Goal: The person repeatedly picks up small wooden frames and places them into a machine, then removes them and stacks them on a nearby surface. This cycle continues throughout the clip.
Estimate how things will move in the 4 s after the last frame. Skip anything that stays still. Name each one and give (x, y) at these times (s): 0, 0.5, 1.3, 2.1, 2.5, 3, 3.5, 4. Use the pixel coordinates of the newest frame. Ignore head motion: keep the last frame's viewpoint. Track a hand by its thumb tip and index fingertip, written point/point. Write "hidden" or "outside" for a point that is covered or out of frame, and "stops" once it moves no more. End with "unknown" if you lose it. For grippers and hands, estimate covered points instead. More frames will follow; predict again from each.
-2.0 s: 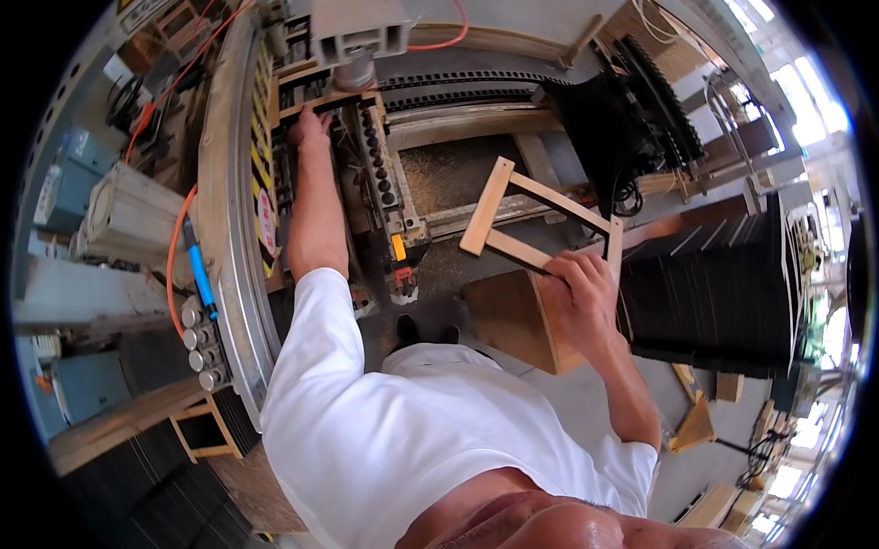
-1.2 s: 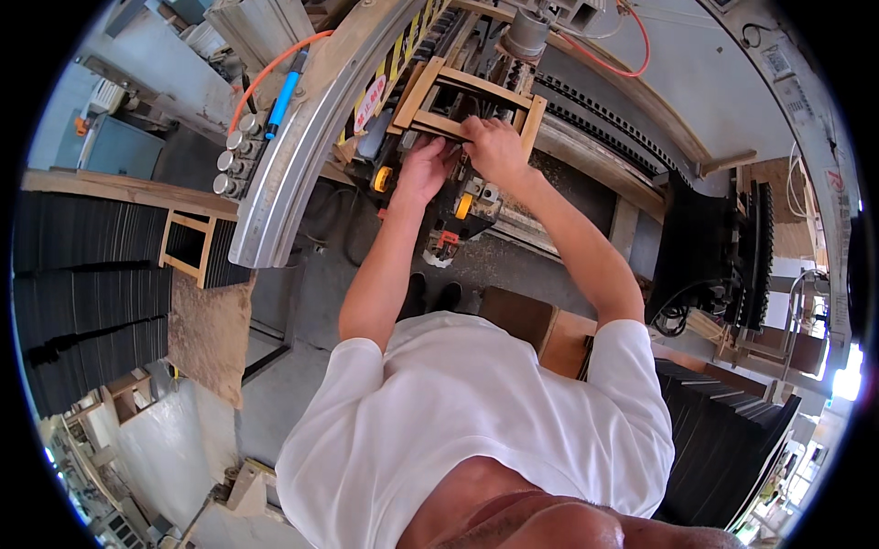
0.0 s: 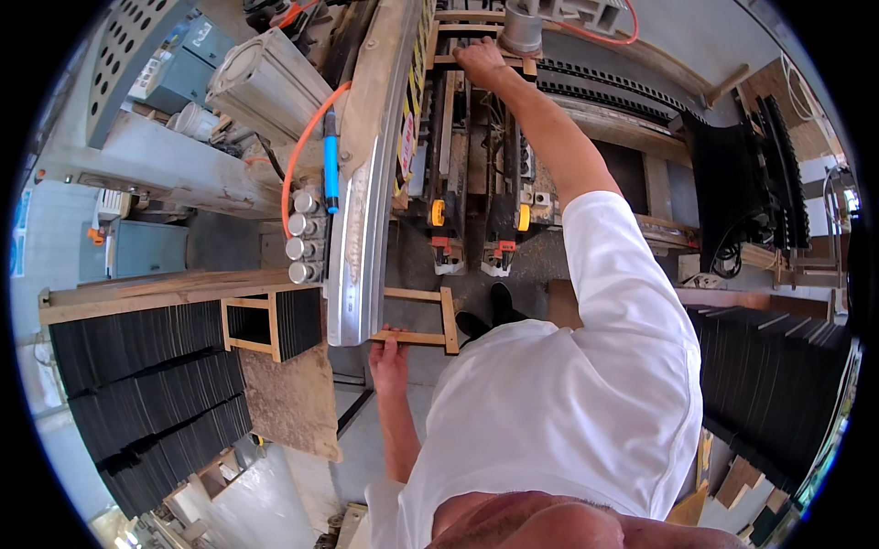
small wooden frame: (405, 317) (415, 311) (432, 299) (433, 328) (427, 335) (353, 363) (251, 344) (253, 315)
small wooden frame: (481, 44) (471, 37) (464, 39) (468, 30) (470, 32) (482, 36) stops
left hand: (391, 339)/(389, 326) (401, 329)/(400, 322) (421, 310)/(418, 305) (425, 339)/(422, 335) (421, 349)/(416, 344) (347, 392)/(342, 384) (241, 374)/(241, 366) (249, 336)/(249, 344)
right hand: (471, 66)/(463, 59) (461, 49)/(457, 49) (454, 56)/(447, 52) (452, 48)/(443, 43) (454, 48)/(448, 43) (462, 133)/(462, 125) (497, 330)/(500, 322) (535, 353)/(538, 352)

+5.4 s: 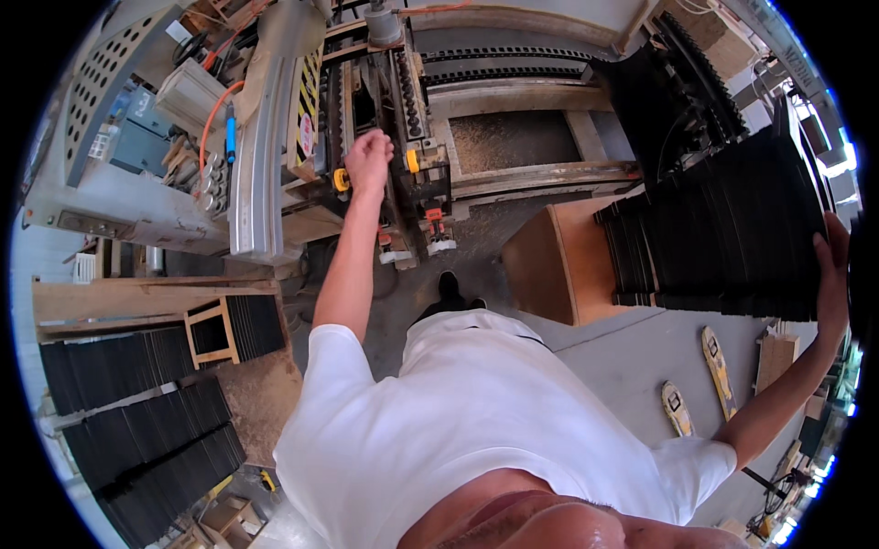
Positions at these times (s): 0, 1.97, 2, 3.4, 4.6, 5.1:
small wooden frame: (357, 41) (377, 157) (376, 164) (349, 273) (363, 287) (352, 294)
small wooden frame: (810, 172) (377, 76) (373, 78) (359, 39) stops
left hand: (380, 135)/(382, 132) (359, 191)/(361, 180) (361, 203)/(363, 191) (354, 304)/(352, 299) (362, 315)/(363, 312) (354, 319)/(353, 316)
right hand: (824, 237)/(828, 214) (385, 101)/(372, 91) (383, 98)/(370, 89) (354, 53)/(344, 54) stops

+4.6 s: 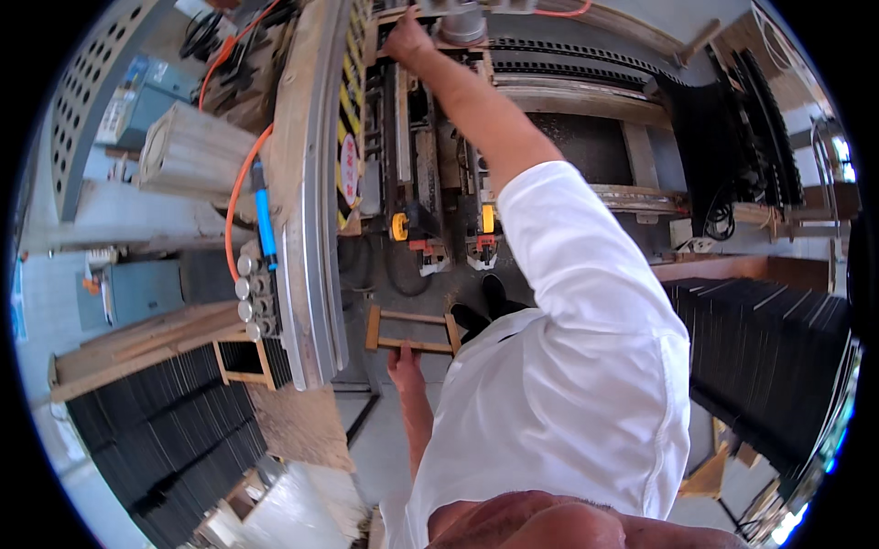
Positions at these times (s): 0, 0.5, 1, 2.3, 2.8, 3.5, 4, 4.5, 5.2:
small wooden frame: (412, 331) (400, 335) (401, 326) (401, 330) (399, 328) (413, 319) (410, 330) (367, 362) (253, 385)
left hand: (404, 345)/(404, 340) (394, 346)/(393, 341) (396, 334)/(395, 333) (396, 337)/(396, 339) (394, 334)/(394, 335) (411, 326)/(411, 329) (408, 338)/(408, 338) (368, 386)/(362, 376) (250, 408)/(251, 401)
right hand: (406, 48)/(398, 45) (410, 51)/(398, 49) (403, 51)/(395, 50) (400, 45)/(398, 42) (413, 60)/(401, 42) (407, 46)/(399, 46) (410, 44)/(398, 41) (390, 123)/(392, 115) (502, 339)/(506, 337)

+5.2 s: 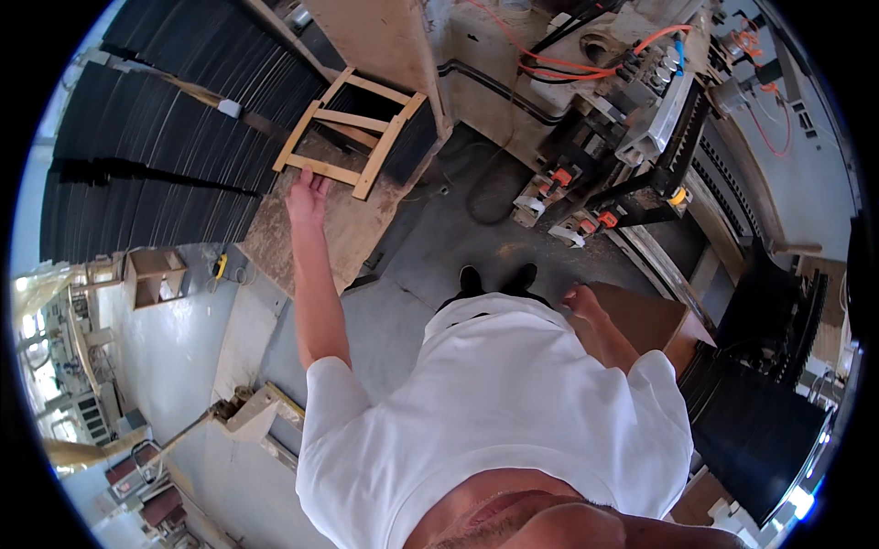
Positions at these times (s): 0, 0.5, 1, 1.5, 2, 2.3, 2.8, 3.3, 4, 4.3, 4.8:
small wooden frame: (336, 147) (367, 109) stops
small wooden frame: (725, 59) (725, 59) (725, 59) (725, 59) (725, 59) (725, 59) (702, 86) (726, 155) (710, 198) (668, 203) (596, 184)
small wooden frame: hidden hidden hidden hidden (806, 451) (820, 427) (815, 267) (756, 184) (719, 133) (704, 106) (708, 86)
left hand: (305, 167)/(309, 163) (367, 128)/(348, 127) (399, 133)/(385, 124) (496, 157)/(484, 138) (683, 167)/(679, 159) (685, 91)/(673, 94) (675, 78)/(665, 80) (659, 162)/(662, 155) (628, 195)/(629, 185) (571, 217)/(576, 207) (521, 209)/(521, 201)
right hand: (563, 302)/(566, 303) (559, 326)/(561, 328) (577, 317)/(578, 318) (784, 411)/(796, 413) (787, 480)/(795, 479) (791, 469)/(804, 464) (740, 299)/(748, 293) (705, 176)/(709, 170) (682, 132)/(686, 123) (679, 111)/(679, 100) (679, 84)/(678, 77)

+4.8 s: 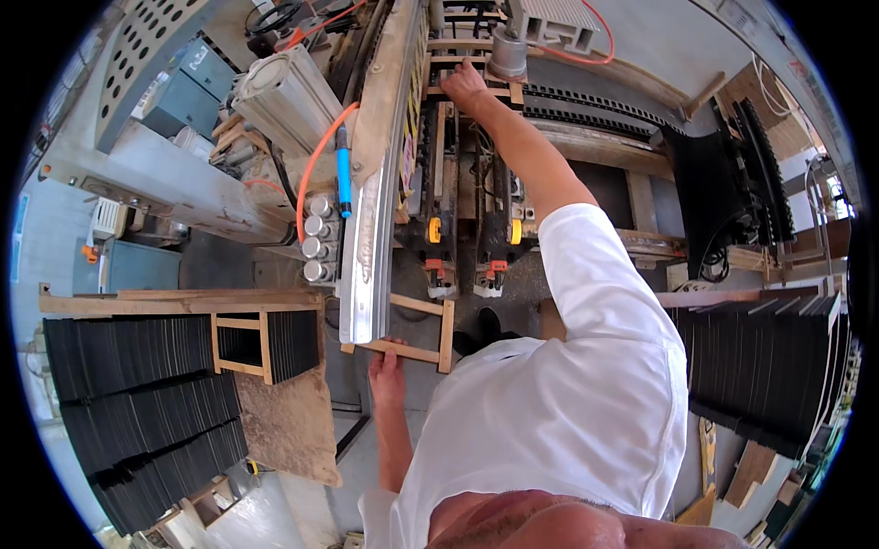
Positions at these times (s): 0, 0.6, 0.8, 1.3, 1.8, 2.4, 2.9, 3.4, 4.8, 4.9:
small wooden frame: (400, 328) (411, 323) (419, 313) (421, 314) (419, 330) (372, 364) (250, 387) (236, 348) stops
small wooden frame: (474, 75) (460, 65) (461, 66) (464, 61) (464, 61) (464, 62) (482, 59) stops
left hand: (391, 350)/(391, 339) (403, 343)/(402, 338) (408, 336)/(408, 330) (415, 333)/(412, 328) (413, 347)/(411, 342) (373, 392)/(366, 382) (251, 418)/(249, 413) (235, 367)/(242, 365) (464, 300)/(457, 285) (495, 270)/(490, 255)
right hand: (457, 94)/(452, 88) (450, 80)/(442, 74) (447, 87)/(440, 79) (447, 79)/(439, 74) (450, 77)/(442, 71) (447, 85)/(437, 75) (471, 347)/(473, 339) (523, 361)/(530, 357) (814, 397)/(827, 390) (817, 400)/(826, 395)

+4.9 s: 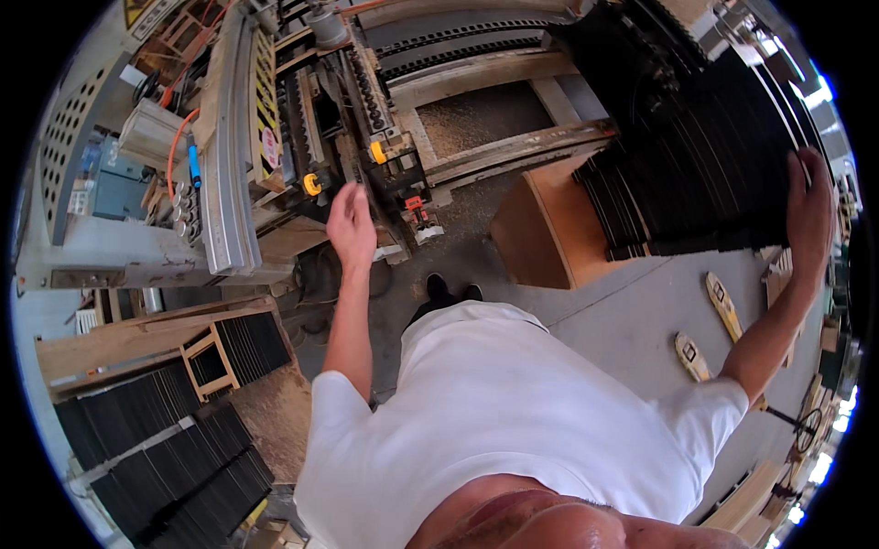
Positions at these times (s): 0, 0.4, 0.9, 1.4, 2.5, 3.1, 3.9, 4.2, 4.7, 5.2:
small wooden frame: (308, 44) (308, 44) (307, 55) (326, 95) (341, 174) (330, 258) (337, 241) stops
small wooden frame: (786, 117) (779, 96) (497, 99) (371, 78) (315, 101) (311, 78) (304, 63) (310, 63) (308, 69) (328, 53)
left hand: (360, 192)/(355, 183) (310, 92)/(319, 96) (300, 65)/(304, 73) (331, 123)/(336, 124) (338, 210)/(338, 200) (340, 300)/(338, 288) (343, 287)/(345, 280) stops
right hand: (796, 159)/(805, 152) (805, 175)/(811, 157) (532, 163)/(524, 139) (400, 104)/(393, 96) (335, 121)/(330, 111) (316, 96)/(308, 93) (304, 82)/(299, 82) (297, 87)/(292, 83) (292, 90)/(291, 87) (298, 81)/(293, 78)

